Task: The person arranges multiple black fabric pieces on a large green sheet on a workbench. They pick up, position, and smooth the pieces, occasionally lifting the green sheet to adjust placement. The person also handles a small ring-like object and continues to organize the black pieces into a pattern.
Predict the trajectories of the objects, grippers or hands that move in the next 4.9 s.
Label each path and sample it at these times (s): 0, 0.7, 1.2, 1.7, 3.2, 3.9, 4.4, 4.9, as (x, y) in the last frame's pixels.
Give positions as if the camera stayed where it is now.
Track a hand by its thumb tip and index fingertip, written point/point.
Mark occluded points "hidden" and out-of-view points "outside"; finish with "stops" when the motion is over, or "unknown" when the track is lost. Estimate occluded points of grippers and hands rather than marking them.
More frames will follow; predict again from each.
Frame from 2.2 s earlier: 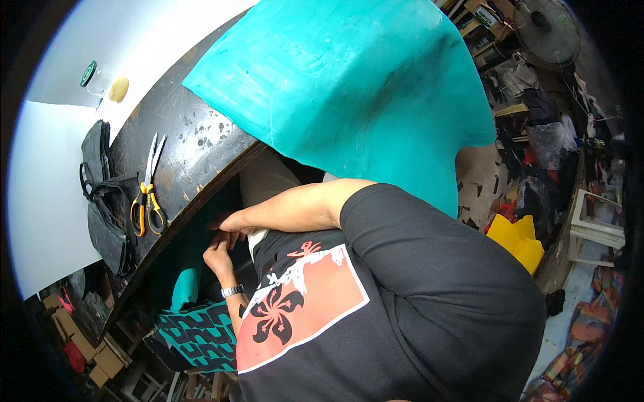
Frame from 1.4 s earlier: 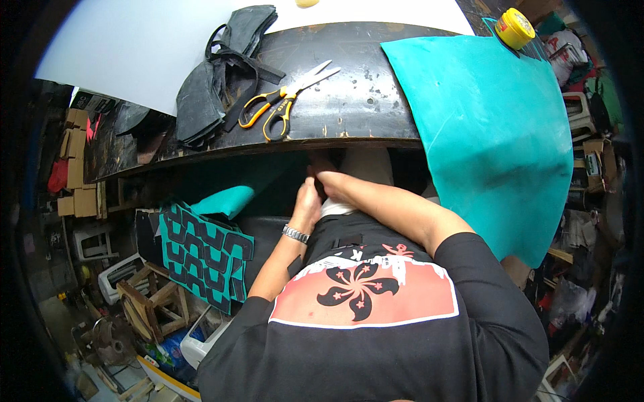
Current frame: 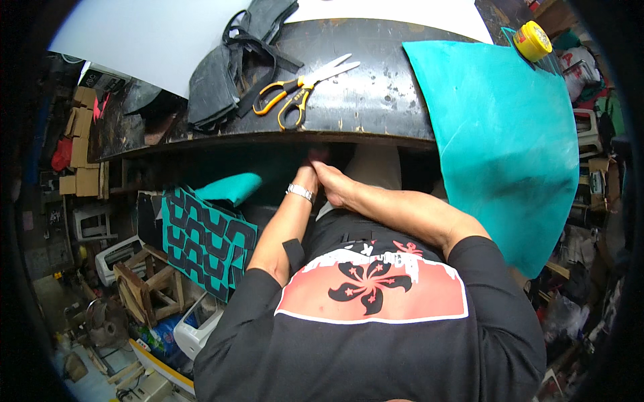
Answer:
left hand: (311, 150)/(319, 148) (283, 165)/(268, 143) (246, 163)/(262, 152) (289, 156)/(291, 145) (280, 152)/(291, 155) (314, 159)/(320, 155) (298, 160)/(307, 163) (301, 162)/(308, 159)
right hand: (308, 159)/(306, 169) (288, 184)/(264, 153) (293, 212)/(284, 172) (294, 152)/(276, 171) (287, 154)/(289, 169) (320, 186)/(319, 181) (316, 180)/(311, 176) (308, 193)/(296, 174)

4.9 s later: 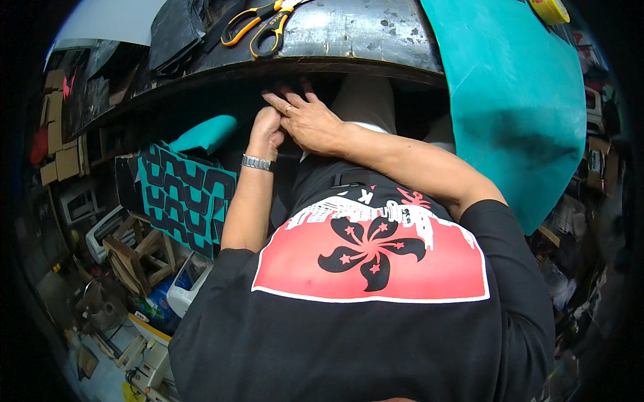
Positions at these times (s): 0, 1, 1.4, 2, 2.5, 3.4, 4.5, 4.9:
left hand: (282, 99)/(291, 96) (297, 122)/(297, 112) (292, 118)/(292, 115) (264, 118)/(273, 119) (295, 124)/(300, 111) (289, 117)/(298, 119) (284, 100)/(307, 106) (289, 111)/(288, 99)
right hand: (290, 132)/(277, 112) (292, 71)/(278, 98) (288, 75)/(276, 98) (290, 72)/(261, 101) (289, 83)/(289, 97) (293, 82)/(284, 101) (291, 127)/(287, 128) (299, 123)/(277, 118)

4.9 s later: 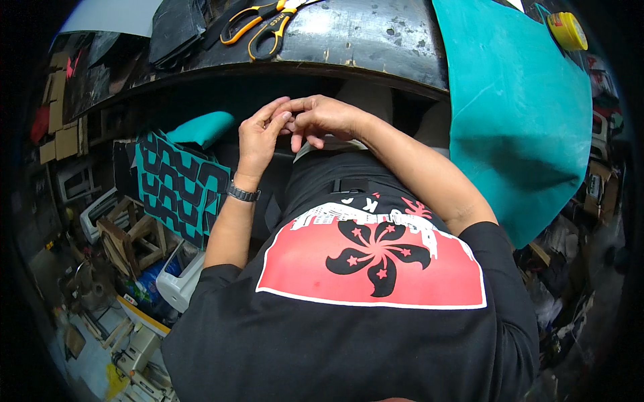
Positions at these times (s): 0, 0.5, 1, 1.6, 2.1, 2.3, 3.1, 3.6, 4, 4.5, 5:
left hand: (287, 112)/(286, 99) (294, 103)/(306, 106) (290, 94)/(312, 96) (284, 115)/(283, 109) (263, 106)/(266, 102) (267, 106)/(267, 101) (265, 105)/(268, 96) (264, 108)/(277, 113) (295, 88)/(307, 96) (282, 97)/(292, 96) (274, 101)/(282, 104)
right hand: (295, 126)/(274, 118) (307, 130)/(302, 110) (296, 149)/(295, 140) (296, 130)/(278, 128) (303, 137)/(272, 110) (307, 134)/(273, 111) (286, 135)/(269, 105) (308, 82)/(298, 90) (269, 95)/(269, 110) (276, 87)/(269, 105) (265, 107)/(275, 119)

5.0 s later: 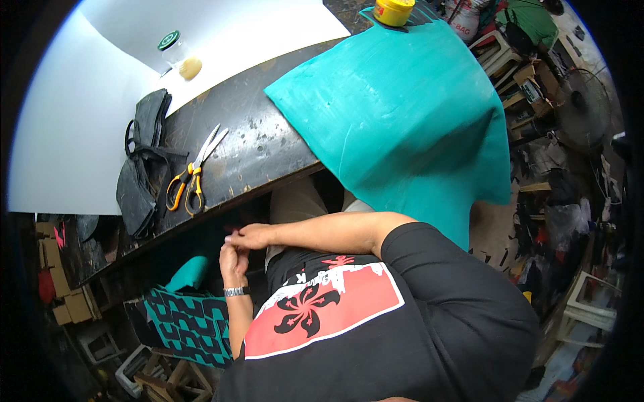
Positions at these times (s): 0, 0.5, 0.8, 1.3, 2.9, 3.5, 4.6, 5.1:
left hand: (230, 233)/(238, 232) (233, 239)/(237, 237) (224, 239)/(227, 230) (223, 240)/(224, 232) (218, 242)/(225, 247) (236, 235)/(239, 249) (245, 241)/(250, 239) (236, 247)/(239, 240)
right hand: (224, 241)/(239, 246) (223, 236)/(216, 244) (225, 239)/(219, 237) (221, 245)/(214, 243) (246, 231)/(242, 230) (242, 219)/(245, 221) (238, 216)/(241, 220) (231, 245)/(217, 223)

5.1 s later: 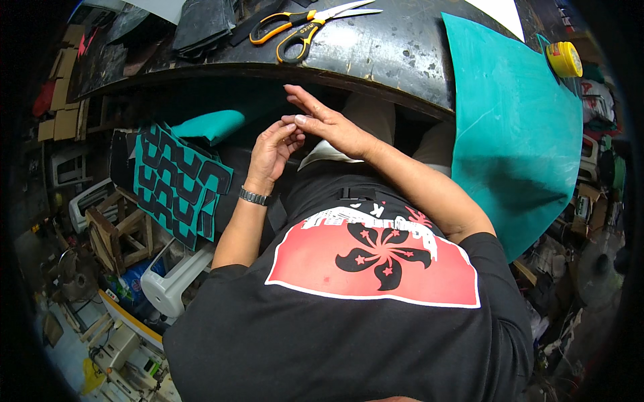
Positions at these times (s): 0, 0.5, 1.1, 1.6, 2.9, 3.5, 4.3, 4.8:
yellow and black scissors: (317, 18) (317, 18) (317, 18) (317, 18) (317, 18) (317, 18) (317, 18) (343, 2)
left hand: (288, 126)/(296, 120) (278, 116)/(283, 125) (287, 112)/(289, 103) (306, 115)/(307, 106) (286, 114)/(286, 126) (279, 100)/(281, 88) (289, 20)/(296, 4) outside
right hand: (295, 120)/(289, 89) (314, 96)/(287, 88) (312, 123)/(293, 108) (309, 150)/(294, 100) (317, 151)/(284, 124) (292, 168)/(267, 115) (331, 31)/outside (368, 2)/outside

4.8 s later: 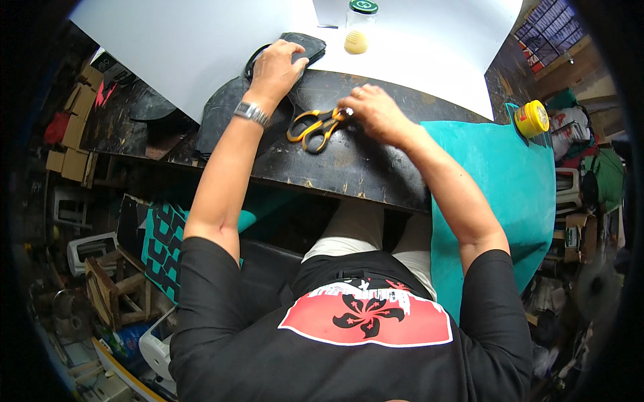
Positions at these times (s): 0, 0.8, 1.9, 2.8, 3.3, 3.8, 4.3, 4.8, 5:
yellow and black scissors: (339, 116) (341, 100) stops
black fabric piece: (305, 46) (297, 47) (329, 88) (454, 158) (443, 162) (443, 162) (448, 167) (445, 163) (444, 161)
left hand: (306, 60)/(299, 50) (294, 47)/(289, 46) (308, 90)/(302, 83) (427, 129)/(426, 113) (421, 124)/(427, 97) (421, 126)/(425, 99) (429, 165)/(443, 152) (431, 191)/(444, 164) (432, 190)/(444, 163)
right hand: (359, 115)/(341, 107) (322, 65)/(311, 28) (381, 94)/(367, 70) (461, 181)/(480, 159) (450, 183)/(465, 163) (449, 184)/(461, 164) (448, 183)/(458, 164) (454, 141)/(469, 122) (443, 135)/(457, 111)

